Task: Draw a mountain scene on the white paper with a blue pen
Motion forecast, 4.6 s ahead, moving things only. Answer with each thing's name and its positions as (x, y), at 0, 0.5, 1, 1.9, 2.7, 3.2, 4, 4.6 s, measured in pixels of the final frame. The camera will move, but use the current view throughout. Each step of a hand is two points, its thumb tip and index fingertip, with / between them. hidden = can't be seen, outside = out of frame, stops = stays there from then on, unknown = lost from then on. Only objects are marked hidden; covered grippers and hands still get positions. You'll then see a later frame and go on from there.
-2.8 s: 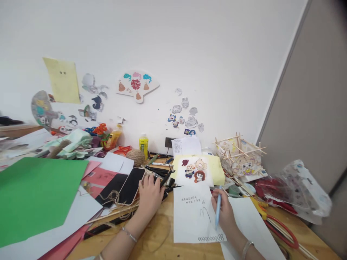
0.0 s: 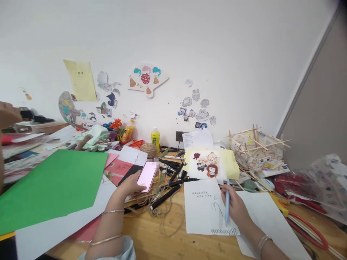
light blue pen: (227, 205) (226, 206) (225, 206) (238, 199) (230, 203) (230, 207) stops
white paper with writing and sketch: (207, 207) (207, 207) (207, 207) (212, 210) (205, 208) (200, 202) stops
left hand: (147, 180)/(146, 175) (148, 178)/(147, 173) (148, 174)/(145, 170) (197, 183)/(195, 175) (196, 195)/(195, 189) (185, 192)/(181, 175) (172, 180)/(168, 165) (179, 183)/(175, 168)
right hand: (222, 193)/(219, 189) (221, 193)/(218, 190) (221, 195)/(217, 191) (225, 186)/(224, 183) (221, 191)/(221, 189) (221, 194)/(221, 191) stops

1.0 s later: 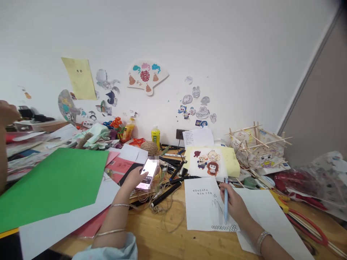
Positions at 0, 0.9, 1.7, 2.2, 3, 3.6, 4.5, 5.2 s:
light blue pen: (226, 203) (238, 196) (230, 200) (231, 204) (230, 205) stops
white paper with writing and sketch: (207, 204) (212, 207) (206, 205) (201, 199) stops
left hand: (149, 172)/(146, 168) (197, 180)/(196, 172) (197, 192)/(196, 187) (186, 190)/(182, 172) (173, 178)/(169, 163) (180, 181)/(176, 166) (182, 186)/(180, 172) (174, 177)/(169, 164)
right hand: (222, 192)/(217, 188) (225, 184)/(225, 180) (222, 189)/(221, 186) (221, 191)/(222, 188) (221, 192)/(222, 189) (220, 192)/(221, 189) (223, 197)/(218, 192) (223, 196)/(218, 192)

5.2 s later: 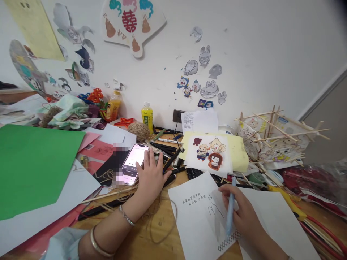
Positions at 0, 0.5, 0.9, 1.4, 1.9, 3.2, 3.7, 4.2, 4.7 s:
light blue pen: (230, 209) (229, 209) (227, 209) (226, 209) (230, 209) (253, 213) (232, 213) (234, 219) (233, 221)
white paper with writing and sketch: (201, 216) (201, 216) (201, 216) (201, 216) (205, 218) (205, 220) (204, 233) stops
right hand: (226, 197)/(219, 192) (226, 197)/(218, 191) (224, 199)/(217, 192) (224, 199)/(216, 192) (223, 195)/(218, 190) (222, 199)/(222, 201) (203, 211)/(217, 226) (206, 215)/(220, 230) (208, 218)/(222, 230)

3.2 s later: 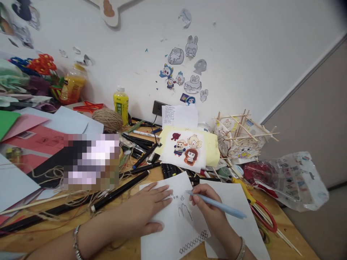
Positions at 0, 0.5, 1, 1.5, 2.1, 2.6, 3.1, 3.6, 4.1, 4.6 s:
light blue pen: (218, 205) (200, 207) (201, 212) (201, 214) (201, 215) (200, 215) (202, 216) (201, 215) stops
white paper with writing and sketch: (173, 217) (172, 230) stops
left hand: (160, 229)/(174, 201) (163, 229)/(179, 205) (160, 251)/(175, 202) (158, 255)/(178, 210) stops
right hand: (192, 194)/(193, 196) (173, 207)/(185, 221) (176, 211)/(187, 224) (178, 214)/(189, 224) (178, 214)/(189, 225) (177, 214)/(188, 225) (179, 212)/(190, 222) stops

